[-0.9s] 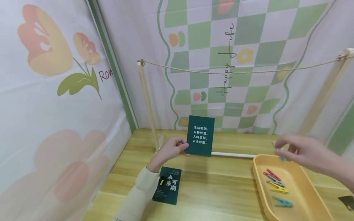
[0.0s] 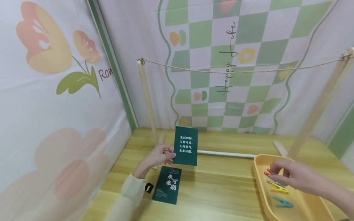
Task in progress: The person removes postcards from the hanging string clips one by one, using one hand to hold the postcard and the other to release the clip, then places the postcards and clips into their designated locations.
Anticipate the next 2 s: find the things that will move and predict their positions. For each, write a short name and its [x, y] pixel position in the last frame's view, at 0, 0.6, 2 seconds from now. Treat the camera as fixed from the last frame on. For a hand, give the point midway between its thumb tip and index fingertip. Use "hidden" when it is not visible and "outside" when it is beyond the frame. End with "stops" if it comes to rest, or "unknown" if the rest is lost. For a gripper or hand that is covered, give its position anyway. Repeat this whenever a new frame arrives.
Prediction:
dark green postcard with four lines of white text: [186, 145] [175, 160] [168, 182]
teal clothespin: [280, 182] [282, 202] hidden
left hand: [182, 156] [171, 168] [163, 188]
right hand: [279, 176] [280, 194] [287, 215]

